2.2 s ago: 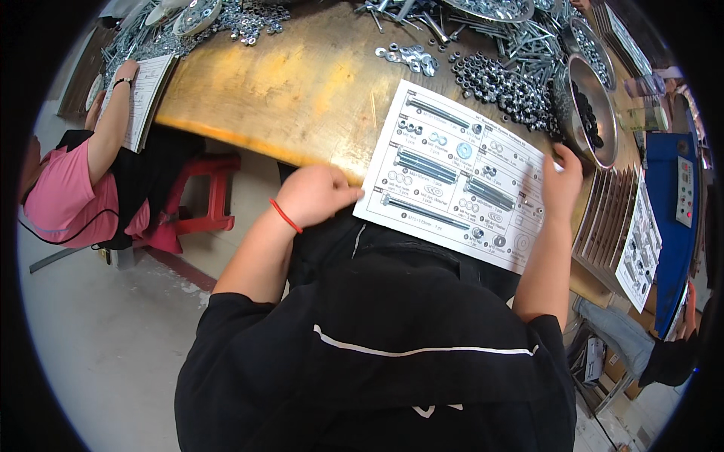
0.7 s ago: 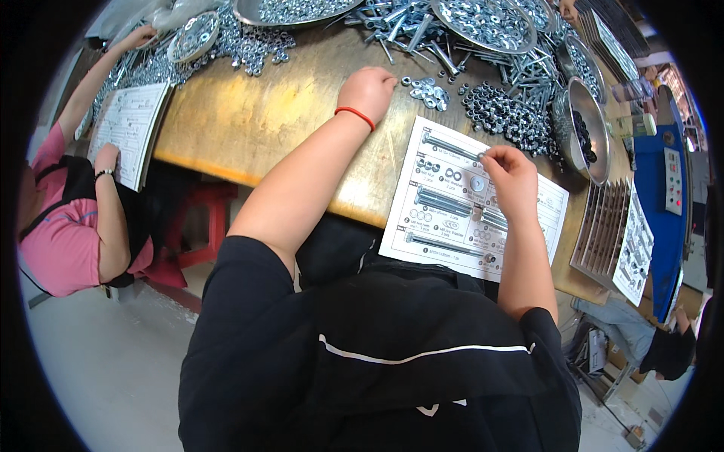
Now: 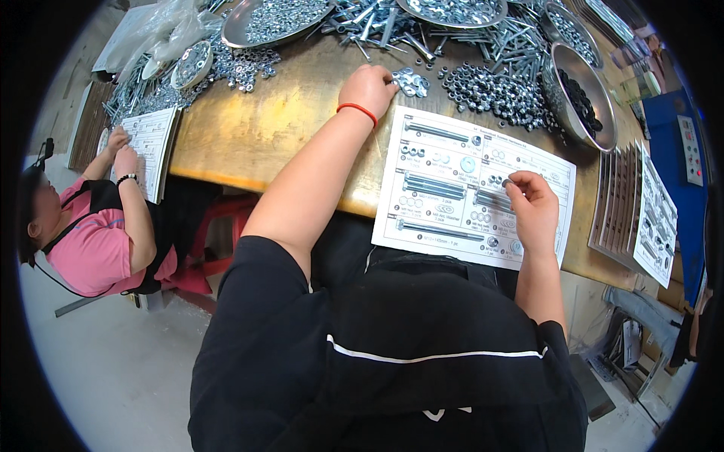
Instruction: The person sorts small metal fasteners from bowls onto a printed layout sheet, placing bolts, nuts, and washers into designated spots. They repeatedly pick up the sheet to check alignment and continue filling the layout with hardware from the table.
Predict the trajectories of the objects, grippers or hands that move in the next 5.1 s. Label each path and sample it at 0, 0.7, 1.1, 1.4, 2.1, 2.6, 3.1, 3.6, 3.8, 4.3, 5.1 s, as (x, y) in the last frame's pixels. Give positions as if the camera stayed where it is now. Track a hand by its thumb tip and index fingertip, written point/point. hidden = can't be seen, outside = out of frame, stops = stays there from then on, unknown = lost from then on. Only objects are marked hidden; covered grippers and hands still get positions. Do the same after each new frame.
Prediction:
small silver washers: (507, 183) (449, 211) (460, 208) (453, 208) (446, 209) stops
small silver washer: (394, 79) (416, 172) (451, 203) (444, 208) stops
small silver washers: hidden hidden hidden hidden hidden (429, 99) (423, 79) (479, 120) (500, 218) (505, 218) (507, 222)
left hand: (394, 85)/(384, 78) (414, 173)/(409, 171) (448, 209)/(444, 202) (443, 213)/(441, 201) (365, 158)/(360, 151) (368, 157)/(368, 157) (368, 156)/(367, 157) (365, 155)/(362, 154) (365, 154)/(362, 154) (358, 150)/(354, 151) (367, 154)/(364, 156)
right hand: (507, 187)/(509, 180) (450, 218)/(454, 205) (457, 217)/(460, 201) (457, 217)/(461, 204) (457, 142)/(456, 132) (438, 99)/(438, 92) (427, 86)/(426, 77) (479, 127)/(484, 121) (504, 215)/(507, 210) (507, 229)/(512, 217) (433, 87)/(430, 79)

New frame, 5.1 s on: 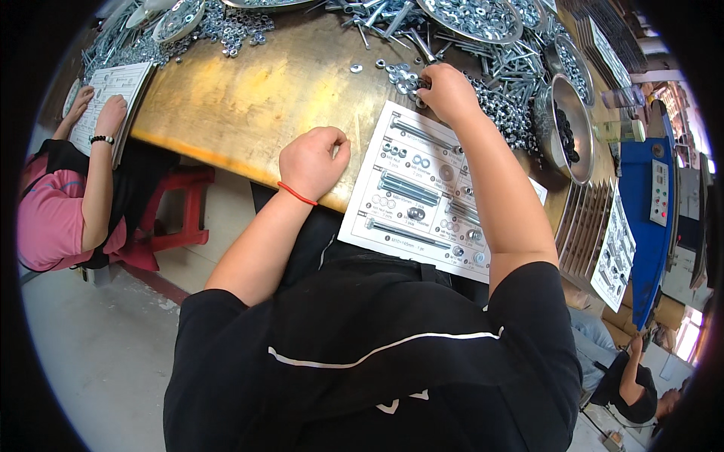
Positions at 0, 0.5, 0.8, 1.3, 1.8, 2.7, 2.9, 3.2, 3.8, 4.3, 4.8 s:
small silver washers: (420, 86) (420, 92) (537, 171) (528, 197) stops
metal socket wrench tube: hidden hidden hidden hidden (368, 10) (583, 231) (573, 280) (531, 253) (508, 241) stops
left hand: (345, 145)/(342, 146) (342, 144)/(338, 144) (340, 142)/(335, 143) (328, 135)/(324, 135) (366, 21)/(359, 11) (550, 199)/(570, 192) (541, 244)/(563, 242) (486, 196)/(514, 171) (311, 146)/(316, 123) (318, 146)/(319, 130) (256, 111)/(310, 95)
right hand: (426, 89)/(425, 80) (427, 93)/(429, 81) (528, 171)/(532, 161) (524, 203)/(527, 193) (535, 238)/(530, 240) (548, 232)/(573, 200) (543, 251)/(558, 224) (523, 249)/(529, 241) (509, 249)/(513, 240) (566, 177)/(569, 171) (554, 143)/(553, 139)

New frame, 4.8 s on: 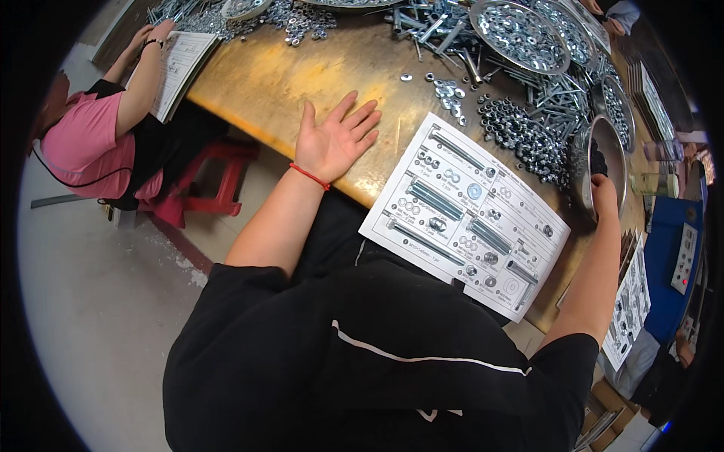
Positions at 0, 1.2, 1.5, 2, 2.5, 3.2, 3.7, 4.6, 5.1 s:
printed hardware layout sheet: (466, 215) (466, 215) (466, 215) (466, 215) (466, 215) (470, 233) stops
dark lock nuts: hidden hidden hidden hidden hidden hidden (519, 153) (501, 147) (522, 156)
dark lock nuts: hidden hidden hidden hidden hidden hidden (528, 163) (526, 182) (522, 178)
left hand: (306, 99)/(359, 94) (303, 94)/(359, 96) (301, 90)/(359, 94) (301, 90)/(357, 92) (306, 93)/(357, 96) (400, 170)/(404, 160) (517, 172)/(521, 148) (497, 154)/(491, 146) (519, 163)/(519, 159)
right hand: (589, 183)/(589, 180) (572, 240)/(570, 239) (504, 297)/(510, 294) (505, 294)/(517, 284) (503, 287)/(518, 279) (529, 298)/(536, 293) (527, 172)/(532, 164) (527, 186)/(531, 183) (524, 182)/(526, 178)

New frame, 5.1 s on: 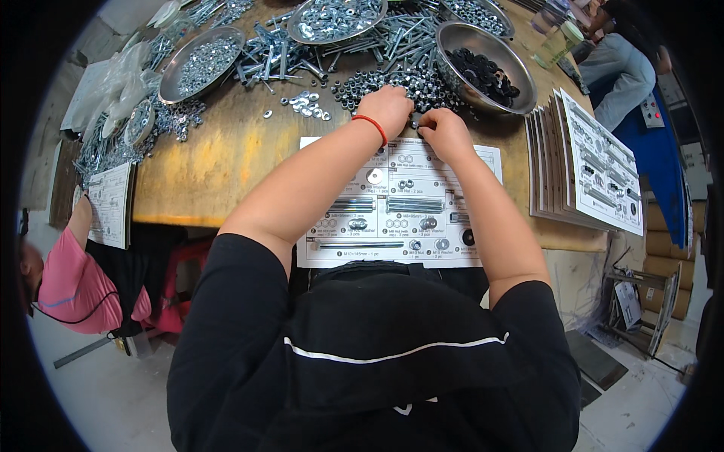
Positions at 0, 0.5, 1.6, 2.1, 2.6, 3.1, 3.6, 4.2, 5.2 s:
dark lock nuts: (409, 110) (372, 125) (343, 176) (333, 222) (325, 223) stops
dark lock nuts: (420, 127) (424, 127) (399, 202) (399, 222) stops
pair of dark lock nuts: hidden hidden hidden hidden (430, 109) (418, 159) (406, 159) stops
left hand: (405, 117)/(405, 113) (370, 126)/(370, 120) (341, 183)/(342, 175) (330, 229)/(336, 216) (400, 119)/(395, 109) (398, 156)/(396, 151) (369, 115)/(365, 106) (340, 73)/(327, 76) (305, 60)/(306, 55)
right hand: (421, 128)/(422, 125) (424, 125)/(424, 122) (405, 207)/(398, 198) (405, 227)/(400, 216) (429, 113)/(433, 104) (417, 166)/(417, 159) (432, 167)/(434, 154) (433, 131)/(434, 125) (441, 61)/(446, 56)

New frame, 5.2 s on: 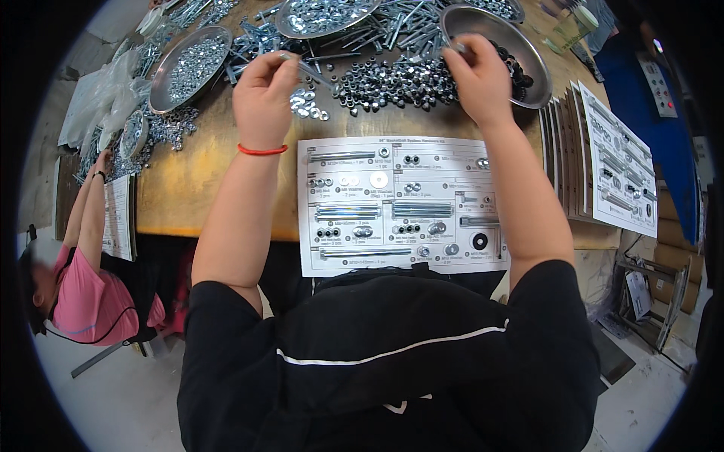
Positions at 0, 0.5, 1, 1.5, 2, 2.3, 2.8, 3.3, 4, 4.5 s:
long silver bolt: (308, 70) (457, 149) (451, 152) (428, 151) stops
long silver bolt: (455, 46) (483, 150) stops
long silver bolt: hidden hidden hidden hidden (404, 18) (391, 31) (438, 166) (430, 174) (428, 176) (656, 160)
long silver bolt: hidden hidden hidden hidden (406, 19) (395, 35) (472, 164) (465, 174) (464, 174) (661, 168)
left hand: (292, 60)/(293, 54) (438, 152)/(436, 147) (431, 152)/(430, 151) (420, 82)/(410, 71) (400, 44)/(389, 41) (373, 42)/(355, 49) (430, 172)/(421, 170) (407, 175)/(407, 174) (406, 175)/(406, 174) (291, 206)/(284, 188)
right hand: (447, 51)/(453, 45) (496, 154)/(496, 148) (495, 157)/(494, 152) (509, 146)/(509, 148) (507, 140)/(507, 149) (512, 143)/(513, 148) (495, 176)/(495, 168) (490, 182)/(489, 175) (485, 182)/(485, 176) (501, 222)/(502, 210)

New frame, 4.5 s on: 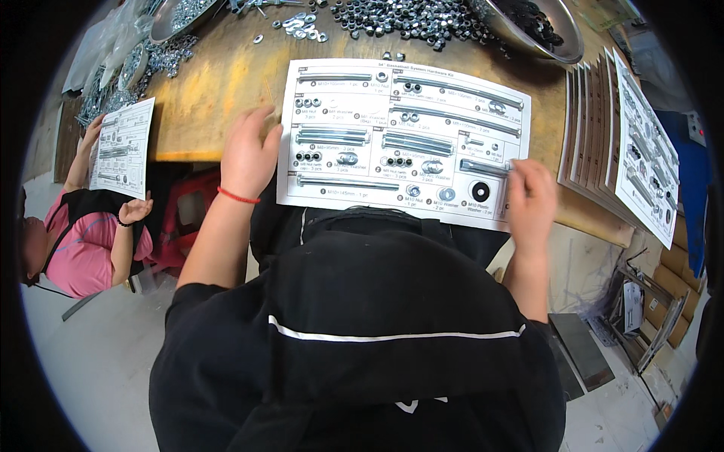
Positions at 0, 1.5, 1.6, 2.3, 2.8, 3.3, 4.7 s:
printed hardware layout sheet: (403, 141) (390, 127) (398, 117) (644, 160) (638, 161) (655, 157) (655, 157)
printed hardware layout sheet: (122, 149) (122, 149) (122, 149) (122, 149) (122, 149) (122, 149) (162, 143)
left hand: (275, 127)/(270, 108) (198, 129)/(216, 95) (175, 119)/(202, 76) (613, 96)/(611, 81) (616, 112)/(609, 97) unknown
right hand: (509, 178)/(512, 164) (565, 210)/(588, 180) (589, 208)/(610, 177) (695, 225)/(695, 221) (686, 214)/(686, 213) (688, 219)/(689, 220) (245, 155)/(239, 160)

